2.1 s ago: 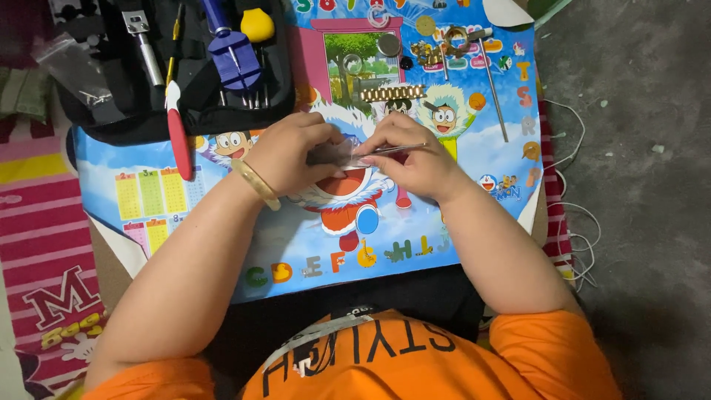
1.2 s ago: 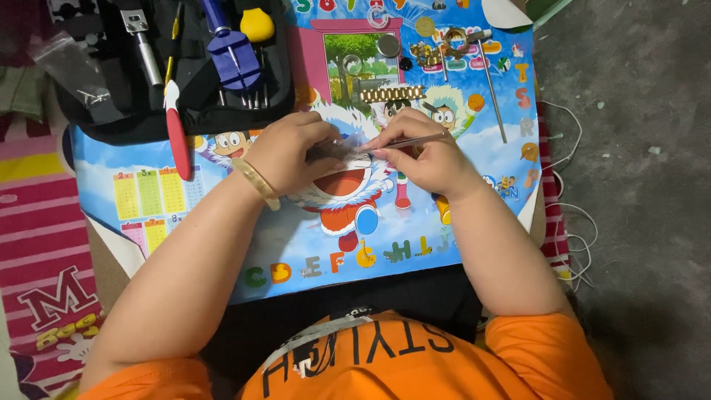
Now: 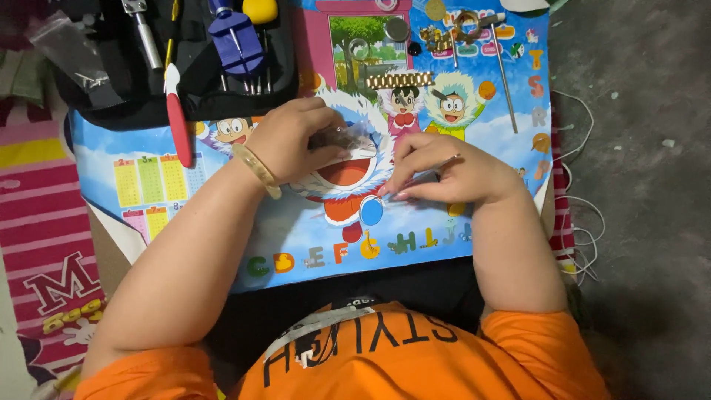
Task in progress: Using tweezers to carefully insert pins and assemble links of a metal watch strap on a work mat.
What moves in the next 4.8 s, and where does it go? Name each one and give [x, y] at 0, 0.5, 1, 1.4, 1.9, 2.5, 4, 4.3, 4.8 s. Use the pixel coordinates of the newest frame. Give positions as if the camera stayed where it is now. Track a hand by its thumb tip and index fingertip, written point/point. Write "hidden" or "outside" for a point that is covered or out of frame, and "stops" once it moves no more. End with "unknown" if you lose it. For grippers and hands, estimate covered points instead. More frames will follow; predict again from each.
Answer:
metal tweezers: [422, 173] [421, 174] [418, 171] [413, 168] [415, 168] [411, 170] [402, 112] stops
right hand: [401, 196]/[396, 195] [399, 191]/[391, 187] [393, 178]/[388, 176] [389, 175]/[392, 177] [389, 175]/[396, 181] [391, 175]/[396, 183] [382, 103]/[381, 108] [382, 103]/[381, 104] [382, 109]/[381, 109]

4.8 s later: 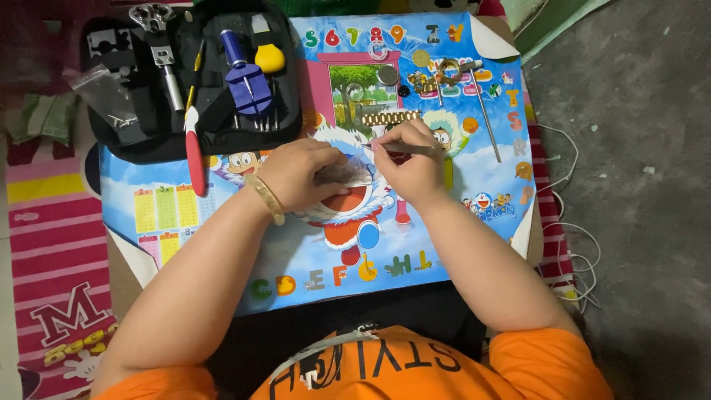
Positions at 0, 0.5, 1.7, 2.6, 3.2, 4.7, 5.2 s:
metal tweezers: [400, 147] [400, 147] [396, 153] [395, 152] [400, 150] [407, 161] [426, 170]
left hand: [339, 188]/[341, 167] [337, 186]/[340, 166] [340, 186]/[340, 167] [341, 186]/[340, 168] [341, 183]/[341, 166] [338, 166]/[332, 163] [335, 163]/[330, 159]
right hand: [379, 147]/[379, 146] [381, 143]/[378, 143] [376, 144]/[376, 148] [375, 143]/[375, 148] [379, 139]/[376, 141] [384, 171]/[382, 163] [403, 179]/[398, 177]

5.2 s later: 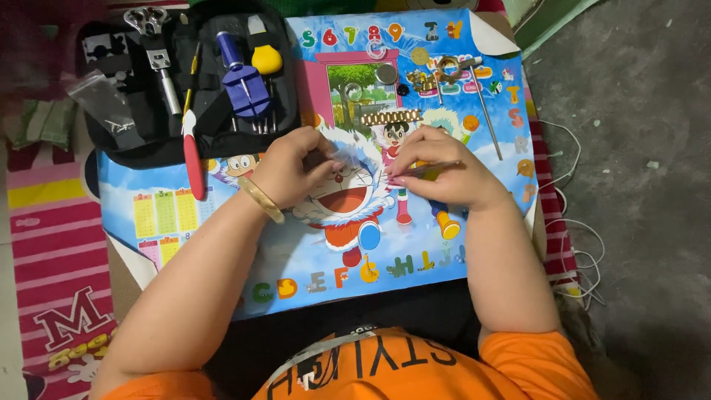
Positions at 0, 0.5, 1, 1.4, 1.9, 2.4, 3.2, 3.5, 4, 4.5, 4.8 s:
metal tweezers: [422, 169] [416, 170] [463, 121] [458, 124] [460, 125] [459, 121] [451, 128] [454, 126] [454, 127] [455, 127] [461, 131]
right hand: [400, 178]/[394, 176] [397, 178]/[392, 177] [444, 122]/[444, 120] [444, 126]/[441, 122] [443, 127]/[440, 121] [444, 123]/[440, 116] [436, 128]/[433, 124] [440, 130]/[434, 127] [442, 129]/[436, 125] [441, 131]/[435, 126] [435, 138]/[431, 133]

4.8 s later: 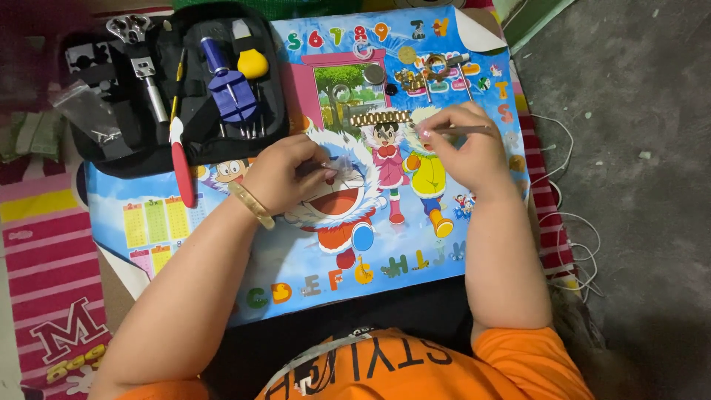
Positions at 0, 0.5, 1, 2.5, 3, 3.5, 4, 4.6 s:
metal tweezers: [452, 130] [444, 136] [453, 128] [464, 115] [397, 160] [405, 151] [427, 130] [415, 173]
small clear plastic bag: [338, 167] [339, 166] [338, 164] [336, 163] [336, 156] [327, 138] [312, 125] [299, 132]
left hand: [326, 170]/[324, 167] [327, 170]/[324, 166] [327, 170]/[323, 166] [325, 167]/[322, 163] [325, 165]/[319, 161] [322, 151]/[319, 146] [321, 148]/[309, 118] [323, 150]/[320, 136]
right hand: [427, 138]/[423, 133] [425, 143]/[420, 139] [432, 137]/[427, 131] [433, 107]/[441, 103] [384, 168]/[382, 160] [388, 158]/[386, 150] [407, 130]/[408, 120] [397, 163]/[392, 161]

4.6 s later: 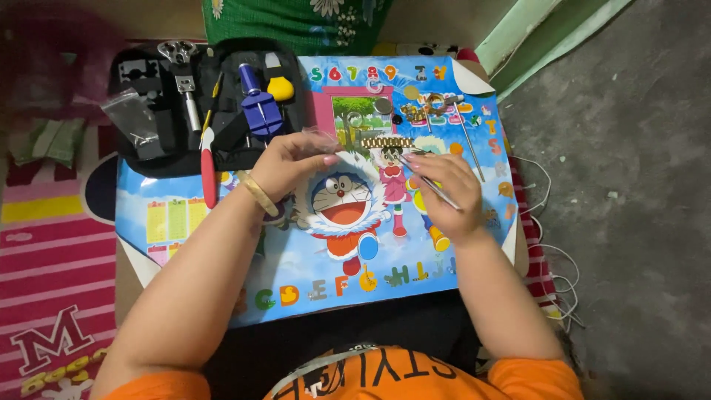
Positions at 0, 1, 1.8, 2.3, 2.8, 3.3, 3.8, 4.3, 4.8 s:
metal tweezers: [428, 181] [393, 196] [386, 195] [377, 195] [472, 146] [477, 138] [494, 132] [486, 134] [482, 139]
right hand: [411, 172]/[408, 169] [382, 191]/[379, 192] [374, 194]/[372, 190] [372, 194]/[366, 198] [459, 142]/[462, 146] [464, 132]/[466, 133] [480, 125]/[482, 128] [465, 129]/[465, 129] [468, 135]/[470, 137]

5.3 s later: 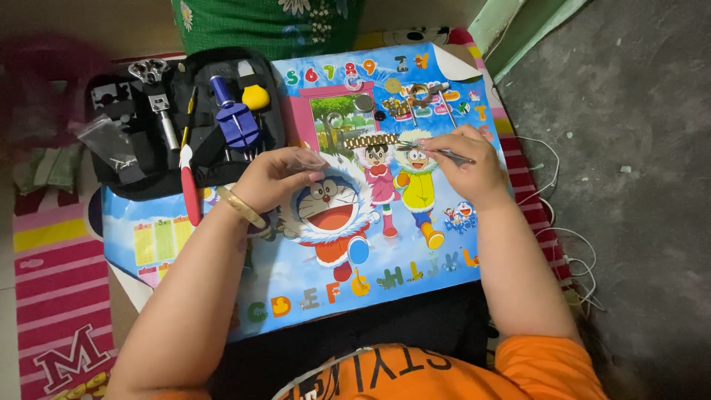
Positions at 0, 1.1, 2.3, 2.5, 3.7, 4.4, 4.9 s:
metal tweezers: [437, 151] [376, 214] [377, 207] [389, 199] [418, 164] stops
right hand: [428, 152]/[427, 150] [360, 211]/[359, 211] [367, 210]/[360, 209] [375, 200]/[369, 199] [405, 164]/[403, 163] [405, 164]/[402, 163] [400, 160]/[401, 156]

